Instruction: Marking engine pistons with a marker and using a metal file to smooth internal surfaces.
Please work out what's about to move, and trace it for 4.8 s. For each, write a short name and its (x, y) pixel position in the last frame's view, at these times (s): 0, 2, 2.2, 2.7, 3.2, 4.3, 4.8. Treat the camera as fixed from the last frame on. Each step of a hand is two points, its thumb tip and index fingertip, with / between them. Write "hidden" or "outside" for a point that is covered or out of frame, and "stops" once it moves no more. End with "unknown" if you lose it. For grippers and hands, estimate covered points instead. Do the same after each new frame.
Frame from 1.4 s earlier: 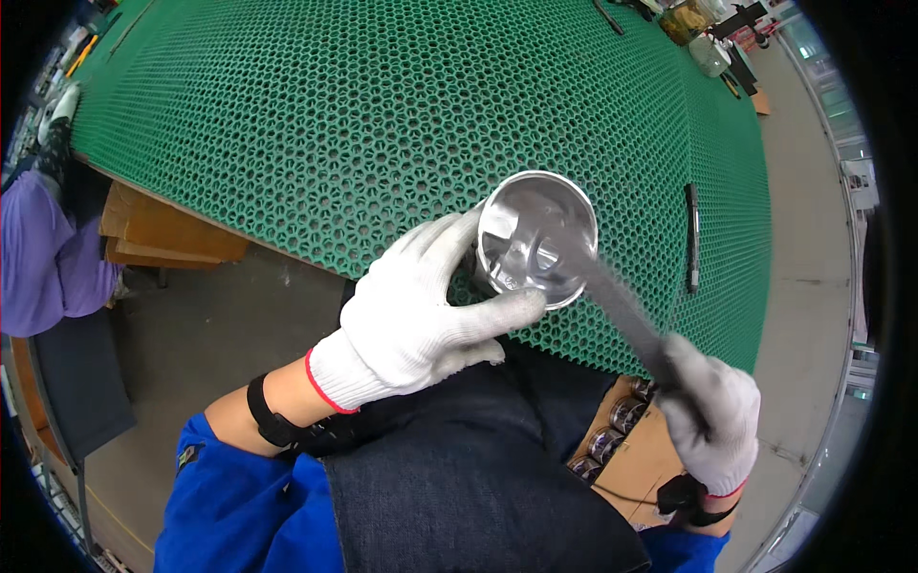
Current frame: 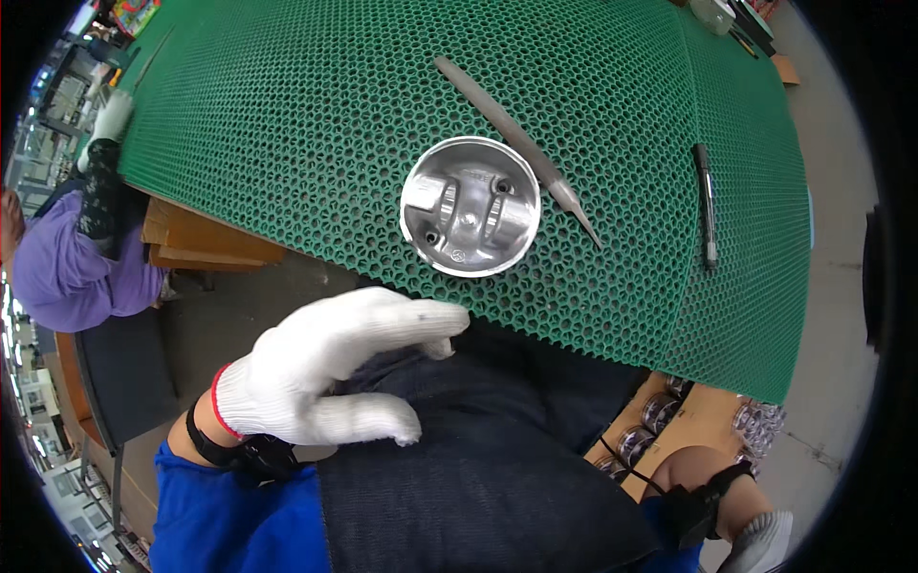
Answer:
thin metal scraper: hidden hidden (648, 135) (643, 166) stops
left hand: (421, 435)/(449, 311) (352, 175)/(343, 144) (307, 170)/(311, 131) (542, 325)/(581, 284) (581, 340)/(603, 294) (563, 349)/(582, 302) (594, 373)/(621, 324)

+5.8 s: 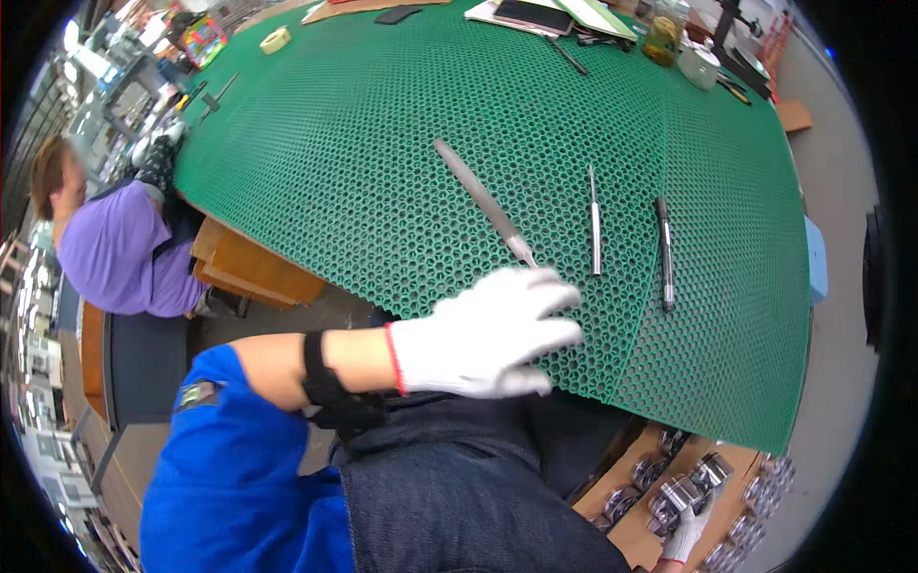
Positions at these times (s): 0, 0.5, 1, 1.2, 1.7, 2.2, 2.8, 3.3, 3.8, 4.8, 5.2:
thin metal scraper: (595, 222) (595, 222) (595, 222) (595, 222) (606, 212) (616, 203) (590, 326) (611, 327) (519, 365) (518, 350) (517, 344)
aluminum piston: hidden hidden (353, 217) (349, 208) (343, 224) (403, 267) (414, 289) (411, 235) (425, 324) (436, 256) (449, 330)
left hand: (540, 387)/(575, 333) (435, 325)/(450, 278) (326, 313)/(321, 280) (324, 311)/(316, 277) (337, 276)/(329, 246) (407, 330)/(367, 219) (412, 362)/(354, 229) (331, 201)/(447, 233) (395, 391)/(418, 294) (286, 214)/(392, 202) (419, 390)/(453, 282)
right hand: (684, 501)/(709, 483) (637, 432)/(671, 384) (355, 187)/(333, 157) (410, 139)/(372, 96) (616, 221)/(604, 183) (624, 231)/(618, 193) (579, 344)/(578, 310) (608, 339)/(595, 304) (516, 374)/(504, 351) (537, 389)/(521, 374) (521, 350)/(508, 346)

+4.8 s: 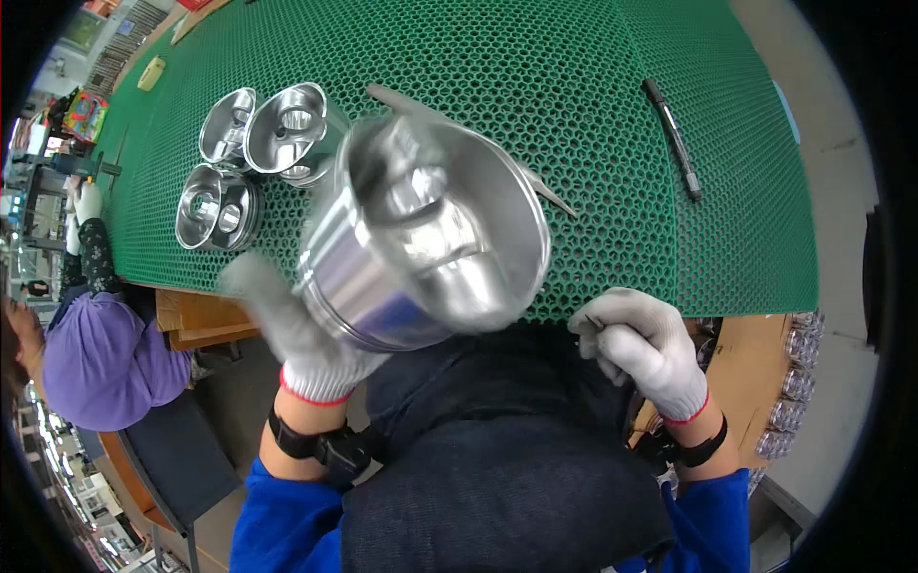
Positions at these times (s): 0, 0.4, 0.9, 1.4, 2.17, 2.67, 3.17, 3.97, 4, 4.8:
long metal file: (466, 132) (466, 132) (466, 132) (466, 132) (466, 132) (496, 192) (579, 279) (378, 240) (379, 260) (577, 138)
aluminum piston: (423, 233) (475, 316) (497, 261) (408, 219) (365, 296) (367, 247) (397, 262) (416, 260) (417, 260) (408, 260)
left hand: (211, 272)/(335, 190) (471, 398)/(457, 257) (504, 310)/(467, 184) (368, 259)/(356, 171) (328, 316)/(277, 223) (403, 314)/(375, 290) (414, 339)/(391, 305) (428, 336)/(409, 297) (430, 336)/(410, 296) (434, 355)/(427, 313)
right hand: (598, 338)/(570, 325) (565, 301)/(540, 297) (601, 309)/(587, 287) (562, 174)/(549, 130) (554, 155)/(537, 113) (571, 252)/(555, 207) (626, 373)/(629, 302) (575, 301)/(475, 236) (579, 310)/(478, 243) (650, 239)/(643, 193)

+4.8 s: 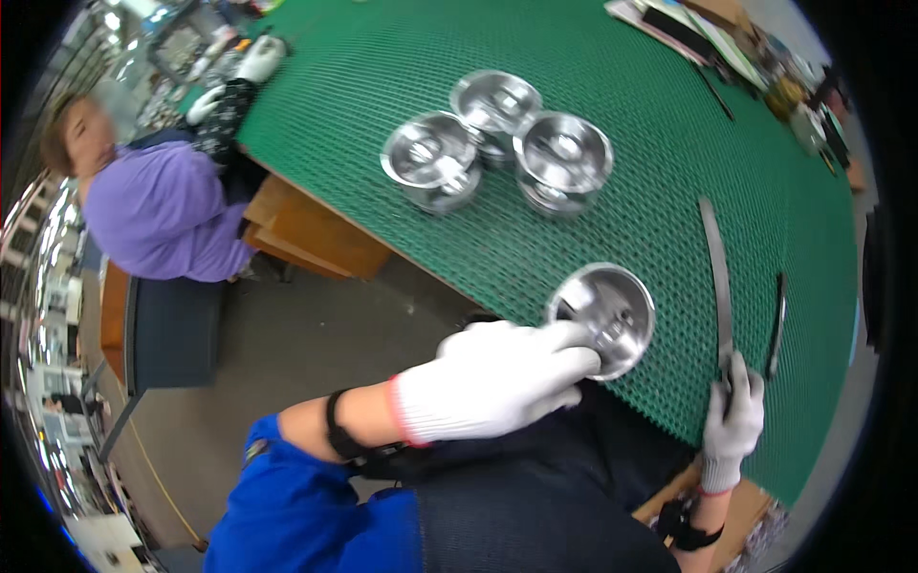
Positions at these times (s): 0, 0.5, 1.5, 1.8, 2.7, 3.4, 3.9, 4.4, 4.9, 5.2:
long metal file: (720, 289) (723, 285) (726, 293) (731, 300) (724, 300) (732, 309) (732, 309) (732, 309) (732, 309) (711, 284)
thin metal scraper: hidden hidden hidden hidden hidden hidden (597, 432) (677, 407) hidden hidden
aluminum piston: (600, 321) (312, 132) hidden hidden hidden hidden hidden hidden hidden hidden
aluminum piston: (432, 162) (432, 162) (647, 331) (663, 372) (648, 344) (645, 400) (677, 371) (689, 408) (717, 402) (621, 322)
left hand: (564, 401)/(581, 366) (328, 166)/(310, 146) (591, 408)/(599, 260) (595, 444)/(645, 298) (568, 254)/(656, 326) (568, 457)/(626, 363) (630, 398)/(636, 278) (608, 447)/(661, 341) (648, 417)/(706, 322) (532, 316)/(595, 284)
right hand: (721, 387)/(736, 351) (733, 384)/(743, 355) (709, 392)/(726, 364) (705, 392)/(728, 360) (724, 392)/(732, 371) (648, 431)/(629, 432) (608, 443)/(624, 444) (684, 414)/(646, 435) (708, 385)/(719, 358) (695, 341)/(713, 318)

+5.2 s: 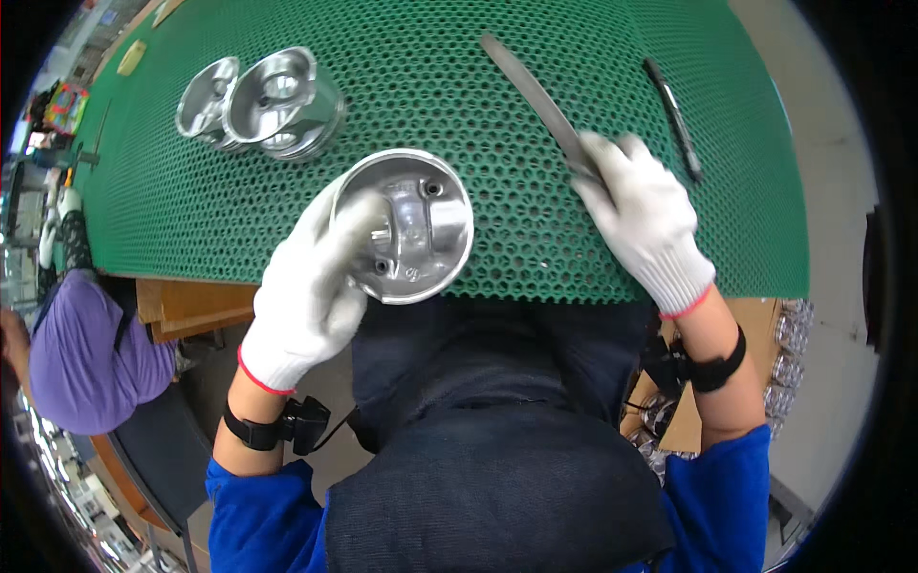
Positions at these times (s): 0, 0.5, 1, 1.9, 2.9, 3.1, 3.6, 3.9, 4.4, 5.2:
long metal file: (545, 109) (579, 274) (496, 256) (330, 226) (567, 96) stops
aluminum piston: (402, 226) (398, 227) (399, 232) (399, 229) (134, 194) (115, 207) (95, 209) (95, 209) hidden hidden
aluminum piston: (284, 103) (284, 103) (284, 103) (284, 103) (284, 103) (284, 103) (287, 112) (299, 210) (433, 241) (408, 227)
left hand: (346, 268)/(377, 197) (424, 318)/(392, 276) (429, 315)/(397, 279) (433, 378)/(456, 308) (158, 237)/(143, 224) (126, 211)/(111, 192) (264, 166)/(261, 133) (328, 296)/(234, 219) (456, 330)/(343, 180) (241, 238)/(414, 177)
right hand: (576, 183)/(585, 146) (612, 384)/(616, 324) (610, 342)/(575, 281) (433, 235)/(386, 198) outside outside/(275, 571) (362, 571)/(328, 548) (624, 327)/(583, 295) (635, 293)/(603, 248) (641, 274)/(601, 231)

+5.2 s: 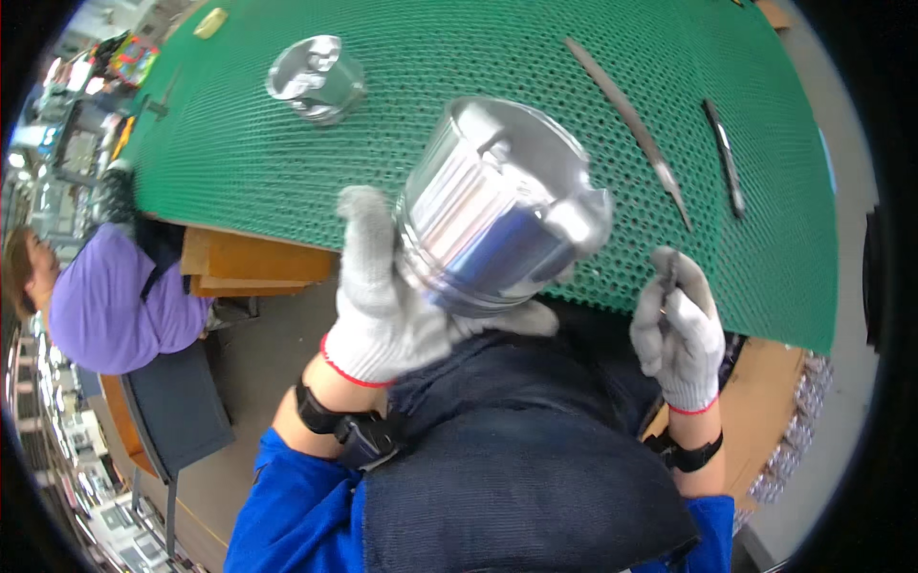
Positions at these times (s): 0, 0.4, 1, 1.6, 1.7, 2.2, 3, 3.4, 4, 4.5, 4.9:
thin metal scraper: (668, 284) (610, 295) (560, 469) (628, 297) (618, 299) (567, 368) hidden hidden (579, 506) (626, 301) (590, 343)
aluminum piston: (498, 206) (533, 292) (532, 213) (563, 289) (565, 289) (541, 231) (222, 136) stops
aluminum piston: (316, 79) (316, 79) (316, 79) (316, 79) (316, 79) (316, 79) (331, 74) (389, 207) (506, 236) (545, 310) (542, 279)
left hand: (348, 185)/(504, 168) (501, 384)/(522, 266) (509, 234)/(476, 139) (527, 381)/(554, 238) (531, 380)/(555, 233) (534, 256)/(505, 142) (327, 111)/(307, 73) (389, 272)/(327, 189) (514, 323)/(464, 169) (522, 396)/(544, 254) (531, 378)/(526, 188)
right hand: (680, 293)/(649, 252) (615, 308)/(586, 329) (576, 461)/(560, 444) (632, 307)/(601, 342) (622, 311)/(601, 338) (580, 372)/(600, 363) (661, 270)/(661, 264) (659, 269)/(661, 256) (596, 498)/(572, 484) (628, 311)/(605, 338) (597, 352)/(616, 345)

